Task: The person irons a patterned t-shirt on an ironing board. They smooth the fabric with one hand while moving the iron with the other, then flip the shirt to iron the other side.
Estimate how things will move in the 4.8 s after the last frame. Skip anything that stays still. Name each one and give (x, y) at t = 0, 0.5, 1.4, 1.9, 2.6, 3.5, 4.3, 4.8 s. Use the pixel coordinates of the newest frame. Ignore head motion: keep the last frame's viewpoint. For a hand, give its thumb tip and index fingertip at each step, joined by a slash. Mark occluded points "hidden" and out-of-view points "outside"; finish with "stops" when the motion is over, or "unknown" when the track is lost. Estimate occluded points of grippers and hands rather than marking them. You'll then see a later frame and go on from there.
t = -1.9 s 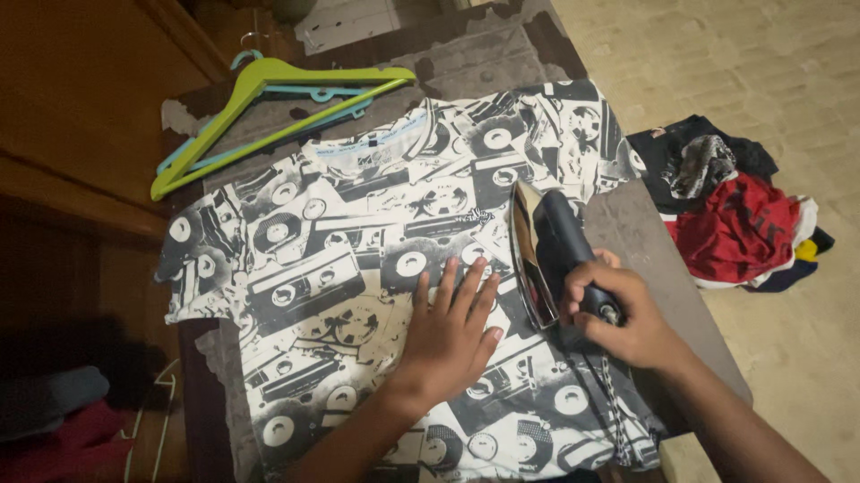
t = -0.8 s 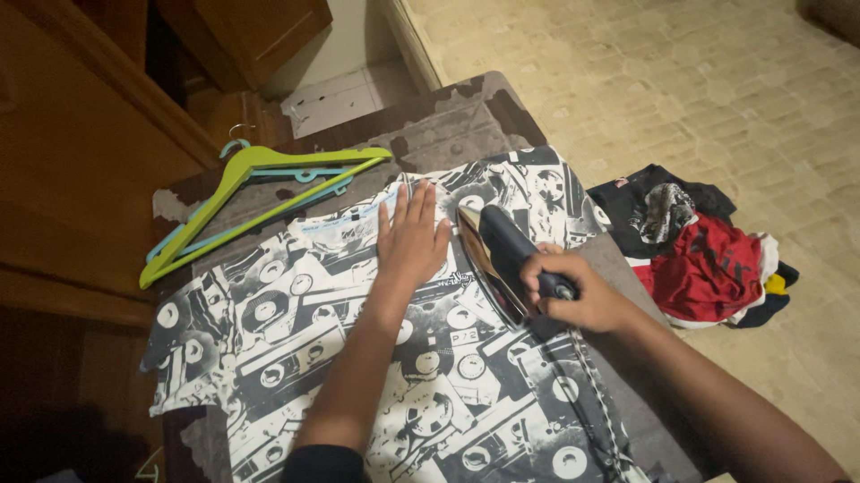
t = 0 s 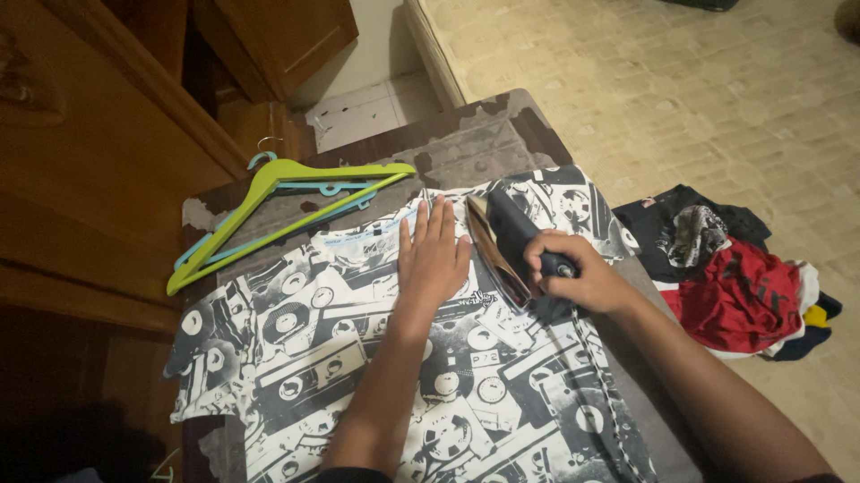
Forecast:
dark blue and gold clothes iron: (516, 250) (527, 243) (516, 239) (500, 242) (500, 254) (500, 265) (499, 270) (500, 272)
left hand: (465, 239)/(445, 202) (465, 239)/(443, 203) (460, 239)/(442, 204) (451, 240)/(438, 205) (450, 240)/(437, 204) (449, 239)/(436, 205) (449, 239)/(438, 205) (442, 243)/(436, 207)
right hand: (541, 284)/(540, 270) (545, 271)/(543, 258) (537, 274)/(534, 259) (520, 276)/(519, 264) (524, 293)/(521, 277) (524, 306)/(523, 291) (528, 309)/(527, 294) (521, 313)/(518, 295)

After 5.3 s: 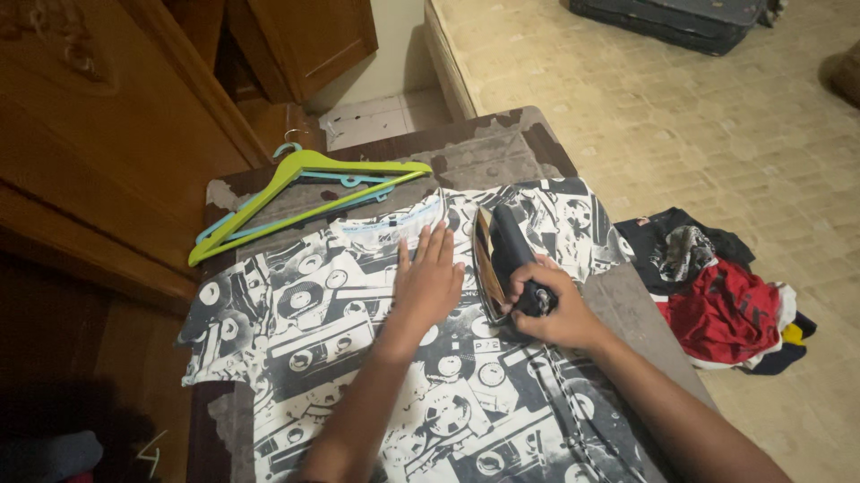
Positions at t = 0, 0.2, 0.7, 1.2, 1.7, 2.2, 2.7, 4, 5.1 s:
dark blue and gold clothes iron: (509, 264) (505, 273) (508, 271) (511, 269) (513, 272) (511, 277) (510, 279) (508, 294) (512, 316)
left hand: (460, 267)/(447, 233) (461, 270)/(446, 234) (462, 272)/(446, 236) (461, 274)/(446, 238) (462, 275)/(446, 238) (462, 274)/(447, 237) (461, 273)/(446, 237) (459, 272)/(447, 238) (455, 301)/(445, 262)
right hand: (513, 318)/(518, 299) (515, 327)/(522, 308) (520, 326)/(526, 308) (521, 326)/(527, 308) (522, 328)/(530, 311) (522, 333)/(529, 314) (523, 339)/(532, 320) (527, 351)/(534, 333) (530, 376)/(536, 356)

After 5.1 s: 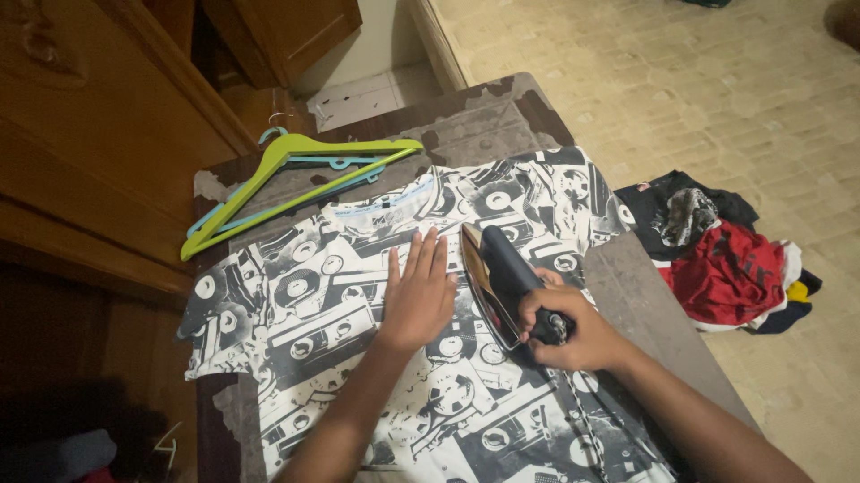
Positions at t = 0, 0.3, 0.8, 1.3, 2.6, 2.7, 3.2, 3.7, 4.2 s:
dark blue and gold clothes iron: (509, 288) (507, 287) (508, 290) (511, 287) (513, 295) (514, 297) (516, 311) (513, 314) (506, 350)
left hand: (452, 278)/(440, 239) (456, 277)/(439, 237) (457, 280)/(441, 238) (457, 280)/(441, 238) (459, 282)/(442, 242) (459, 283)/(443, 241) (464, 326)/(448, 278) (461, 329)/(446, 283) (460, 361)/(440, 309)
right hand: (530, 347)/(535, 327) (530, 348)/(536, 330) (535, 349)/(538, 330) (535, 347)/(538, 327) (532, 354)/(537, 339) (530, 354)/(536, 340) (540, 374)/(543, 360) (541, 377)/(544, 362) (538, 423)/(541, 410)

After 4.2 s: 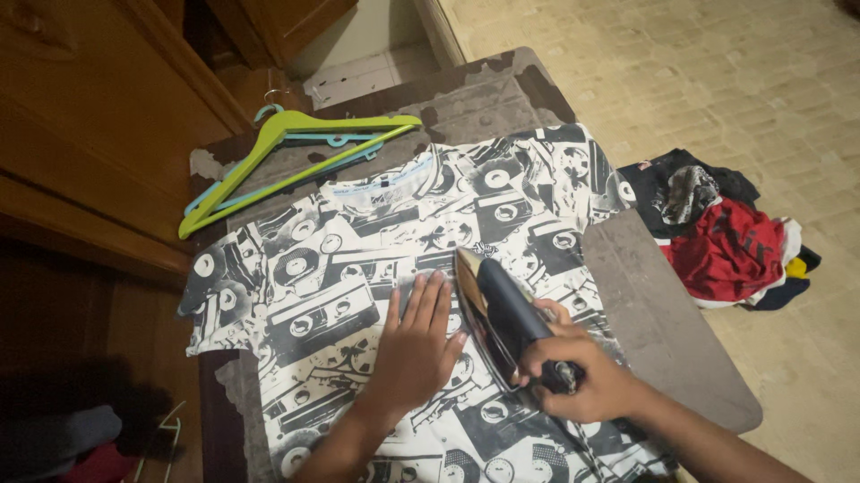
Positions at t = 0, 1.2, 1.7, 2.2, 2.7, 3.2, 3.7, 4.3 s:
dark blue and gold clothes iron: (508, 323) (518, 334) (519, 365) (511, 394) (512, 406) (543, 396) (569, 355) (591, 366)
left hand: (462, 334)/(443, 284) (480, 409)/(454, 340) (485, 417)/(457, 347) (468, 420)/(432, 352) (468, 431)/(434, 363) (483, 424)/(453, 354) (510, 384)/(493, 320) (513, 390)/(491, 321)
right hand: (539, 393)/(542, 381) (546, 415)/(550, 403) (547, 449)/(552, 438) outside/(546, 478) outside outside/(572, 474) (573, 446)/(581, 430) (595, 452)/(604, 439)

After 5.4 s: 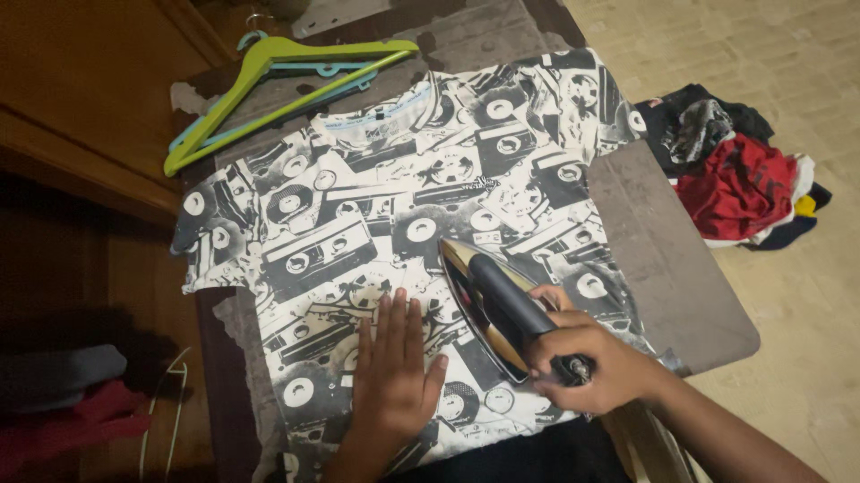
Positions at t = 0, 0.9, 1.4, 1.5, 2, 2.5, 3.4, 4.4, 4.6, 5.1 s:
dark blue and gold clothes iron: (503, 311) (504, 293) (503, 287) (501, 281) (503, 255) (503, 238) (499, 200) (476, 132) (477, 121) (508, 137)
left hand: (443, 357)/(410, 302) (435, 262)/(419, 215) (438, 174)/(422, 131) (439, 172)/(420, 133) (436, 171)/(418, 133) (432, 172)/(415, 134) (431, 139)/(415, 100) (433, 138)/(415, 100) (437, 138)/(418, 97) (445, 131)/(443, 90)
right hand: (544, 395)/(554, 383) (539, 369)/(547, 350) (545, 354)/(549, 339) (545, 346)/(549, 329) (542, 315)/(546, 301) (544, 299)/(547, 282) (531, 261)/(534, 240) (497, 177)/(498, 158) (493, 167)/(495, 145) (531, 184)/(532, 163)

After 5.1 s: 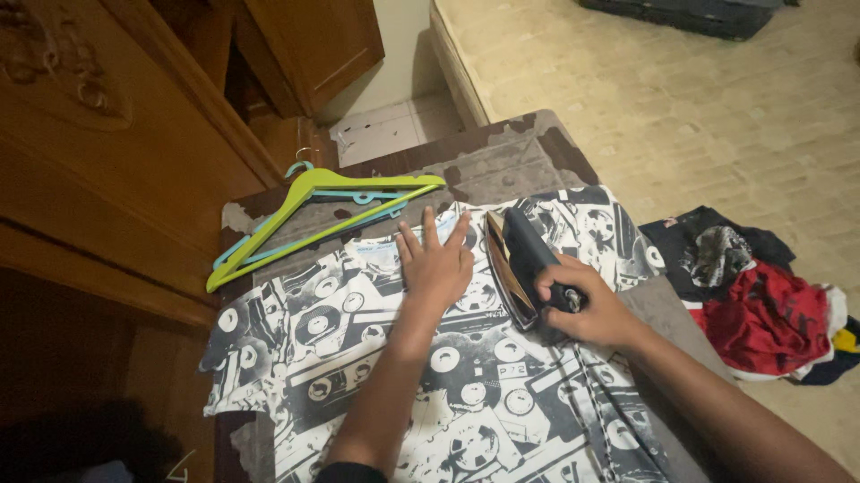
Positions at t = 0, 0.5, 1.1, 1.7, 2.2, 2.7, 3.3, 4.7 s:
dark blue and gold clothes iron: (527, 270) (534, 256) (558, 242) (535, 249) (569, 249) (587, 243) (609, 234) (519, 277)
left hand: (465, 252)/(464, 215) (475, 244)/(458, 210) (474, 244)/(456, 210) (476, 242)/(456, 209) (475, 246)/(455, 212) (527, 238)/(512, 203) (529, 237)/(513, 201) (441, 311)/(423, 272)
right hand: (550, 315)/(551, 296) (552, 299)/(555, 283) (569, 283)/(573, 267) (551, 295)/(553, 279) (591, 290)/(594, 274) (614, 283)/(619, 270) (633, 273)/(637, 259) (535, 315)/(541, 299)

